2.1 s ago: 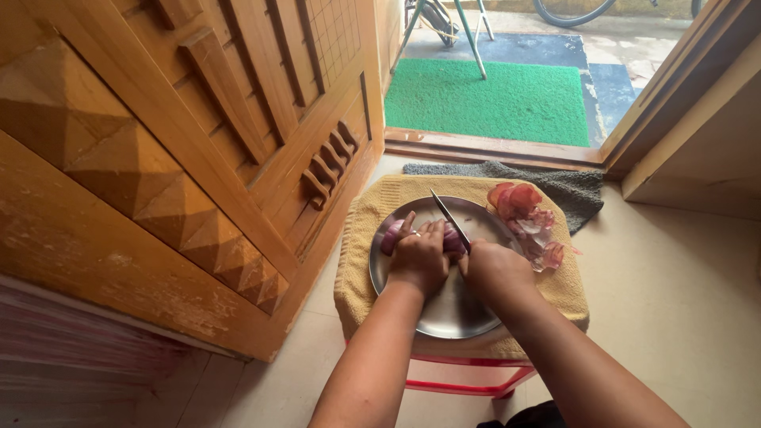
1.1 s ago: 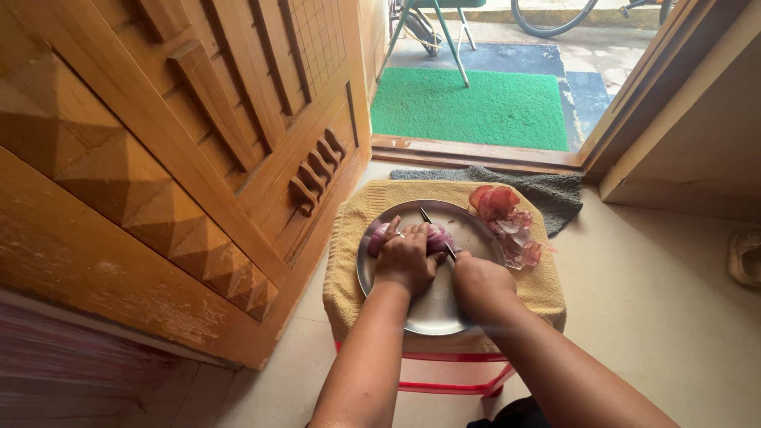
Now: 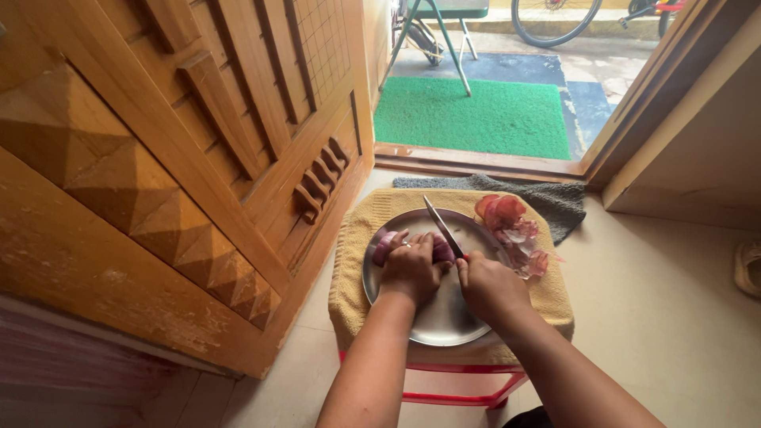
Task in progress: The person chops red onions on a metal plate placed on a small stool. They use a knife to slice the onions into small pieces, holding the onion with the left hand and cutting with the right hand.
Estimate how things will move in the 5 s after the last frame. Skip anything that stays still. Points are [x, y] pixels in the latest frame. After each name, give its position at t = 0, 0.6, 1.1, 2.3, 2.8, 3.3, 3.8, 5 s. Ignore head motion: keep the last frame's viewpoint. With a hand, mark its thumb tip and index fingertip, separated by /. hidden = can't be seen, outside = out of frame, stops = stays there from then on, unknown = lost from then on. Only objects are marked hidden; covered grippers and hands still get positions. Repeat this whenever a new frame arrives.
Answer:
kitchen knife with red handle: [448, 237] [443, 230] [445, 242] [488, 290] [466, 261] [461, 262] [461, 250] [452, 245]
right hand: [461, 261]/[474, 269] [455, 254]/[464, 259] [457, 265]/[469, 271] [513, 316]/[523, 323] [483, 287]/[493, 294] [472, 286]/[487, 292] [477, 277]/[489, 285] [470, 272]/[479, 279]

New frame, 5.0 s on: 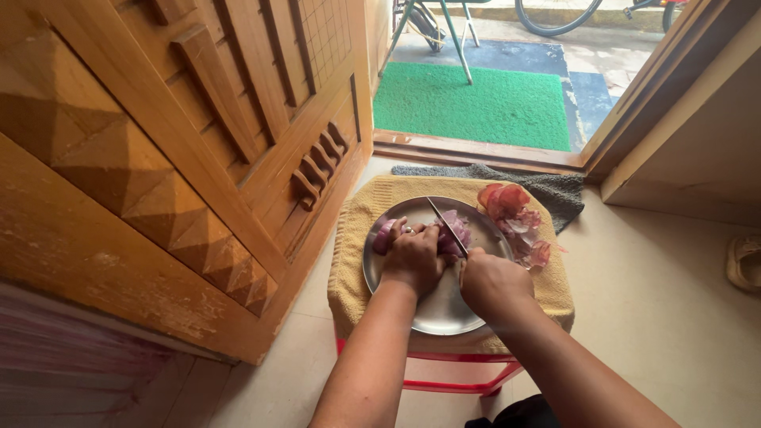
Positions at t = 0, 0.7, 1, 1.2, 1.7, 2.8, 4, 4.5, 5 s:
kitchen knife with red handle: [453, 234] [447, 232] [448, 236] [448, 240] [471, 272] [469, 256] [455, 241] [455, 238] [460, 234]
left hand: [451, 254]/[435, 231] [437, 252]/[435, 229] [435, 251]/[437, 229] [438, 252]/[437, 229] [441, 252]/[435, 227] [455, 257]/[434, 220] [452, 249]/[431, 225] [448, 250]/[430, 224] [438, 251]/[431, 223]
right hand: [471, 262]/[479, 268] [458, 256]/[468, 262] [461, 261]/[470, 266] [464, 262]/[470, 267] [488, 301]/[501, 306] [485, 286]/[495, 293] [467, 269]/[482, 275] [468, 269]/[482, 276] [474, 260]/[487, 271]

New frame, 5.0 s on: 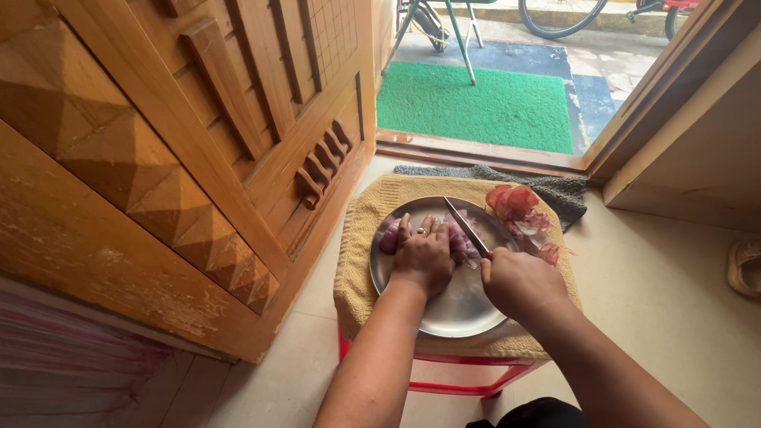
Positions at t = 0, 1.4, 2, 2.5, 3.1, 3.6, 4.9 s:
kitchen knife with red handle: [471, 234] [462, 236] [460, 233] [456, 235] [479, 269] [507, 285] [469, 231]
left hand: [446, 250]/[440, 222] [453, 245]/[463, 214] [453, 244]/[460, 216] [458, 253]/[480, 235] [458, 249]/[481, 233] [461, 250]/[480, 233] [457, 249]/[430, 219]
right hand: [485, 261]/[498, 272] [472, 264]/[483, 270] [478, 266]/[484, 269] [477, 264]/[478, 268] [493, 300]/[507, 303] [537, 318]/[543, 323] [488, 261]/[496, 265]

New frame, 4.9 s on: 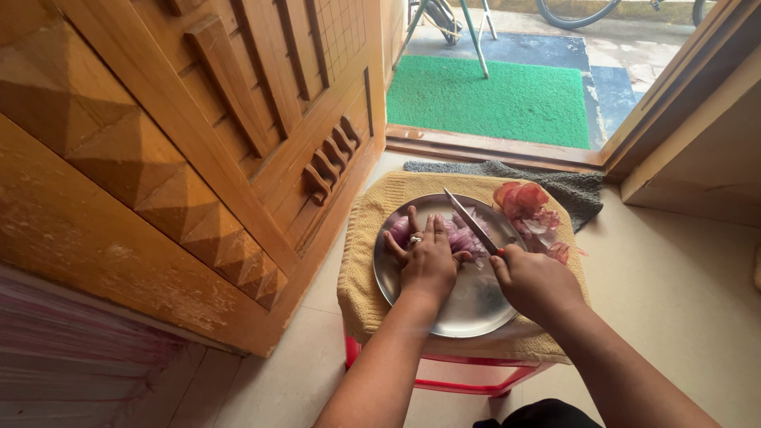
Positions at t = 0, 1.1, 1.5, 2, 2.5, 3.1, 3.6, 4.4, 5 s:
kitchen knife with red handle: [476, 229] [461, 237] [460, 235] [473, 259] [471, 239] [458, 236] [451, 231] [468, 258] [486, 233]
left hand: [464, 248]/[437, 217] [457, 249]/[443, 220] [461, 249]/[443, 221] [456, 244]/[440, 216] [454, 244]/[442, 218] [457, 253]/[438, 218] [457, 255]/[438, 221] [448, 249]/[440, 223] [450, 246]/[442, 225]
right hand: [494, 260]/[504, 265] [473, 265]/[485, 273] [467, 262]/[478, 270] [493, 294]/[501, 300] [489, 271]/[501, 280] [469, 259]/[477, 268] [459, 260]/[470, 265] [485, 288]/[494, 295] [508, 266]/[519, 276]

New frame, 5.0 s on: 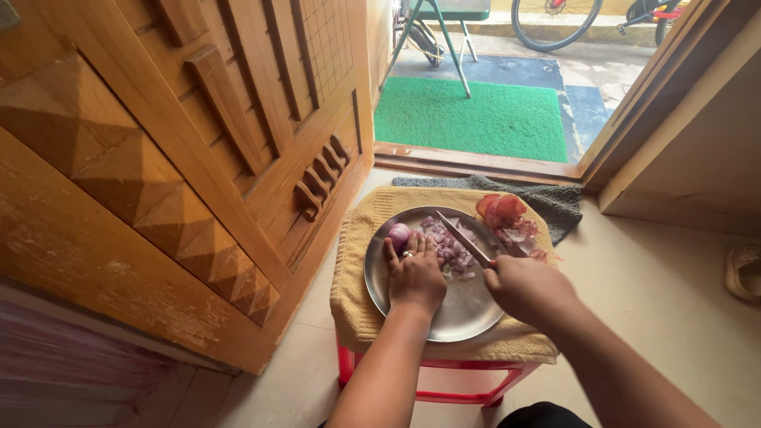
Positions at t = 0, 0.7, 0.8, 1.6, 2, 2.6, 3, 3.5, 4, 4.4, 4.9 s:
kitchen knife with red handle: [467, 244] [444, 250] [444, 251] [441, 256] [454, 275] [444, 259] [445, 256] [441, 263] [447, 265] [467, 265] [449, 263]
left hand: [435, 258]/[427, 238] [433, 258]/[431, 259] [432, 258]/[431, 258] [433, 260]/[429, 254] [432, 259]/[431, 250] [431, 256]/[429, 254] [430, 257]/[429, 251] [435, 262]/[425, 250] [432, 256]/[428, 251] [429, 253]/[429, 253] [432, 258]/[431, 260]
right hand: [489, 275]/[501, 284] [460, 277]/[470, 283] [457, 278]/[469, 284] [454, 286]/[464, 292] [475, 302]/[487, 311] [462, 284]/[474, 290] [462, 284]/[476, 289] [456, 292]/[469, 296] [465, 294]/[476, 299] [490, 297]/[500, 304] [467, 290]/[480, 296]

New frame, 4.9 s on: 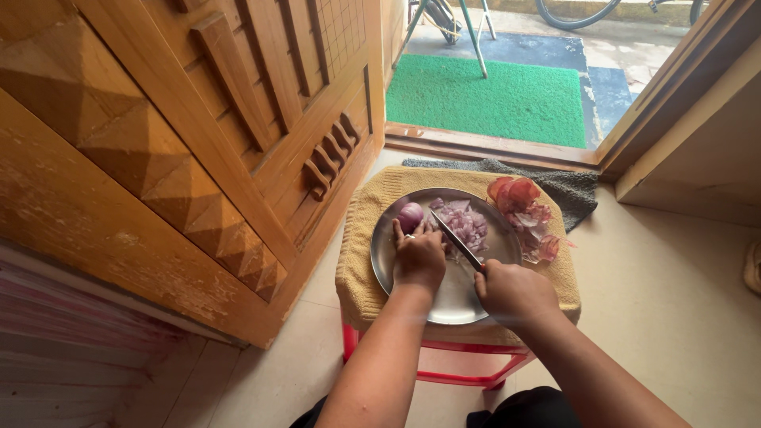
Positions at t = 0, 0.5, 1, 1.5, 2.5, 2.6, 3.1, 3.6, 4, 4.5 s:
kitchen knife with red handle: [460, 246] [455, 244] [470, 248] [454, 244] [483, 245] [480, 242] [480, 233] [492, 236] [467, 240] [459, 243]
peeled red onion half: [432, 232] [431, 230] [433, 230] [430, 231] [428, 225] [431, 225] [424, 194] [433, 205] [437, 225] [436, 228]
left hand: [443, 240]/[441, 242] [441, 236]/[440, 242] [441, 237]/[441, 240] [441, 238]/[440, 240] [439, 233]/[441, 231] [443, 232]/[442, 227] [426, 184]/[425, 199] [441, 210]/[442, 209] [442, 234]/[446, 237] [443, 236]/[443, 236]
right hand: [477, 274]/[491, 280] [470, 271]/[480, 275] [493, 282]/[506, 287] [473, 273]/[484, 278] [504, 279]/[512, 286] [500, 272]/[509, 280] [497, 262]/[503, 272] [507, 265]/[511, 274] [484, 271]/[494, 277] [473, 273]/[483, 280]

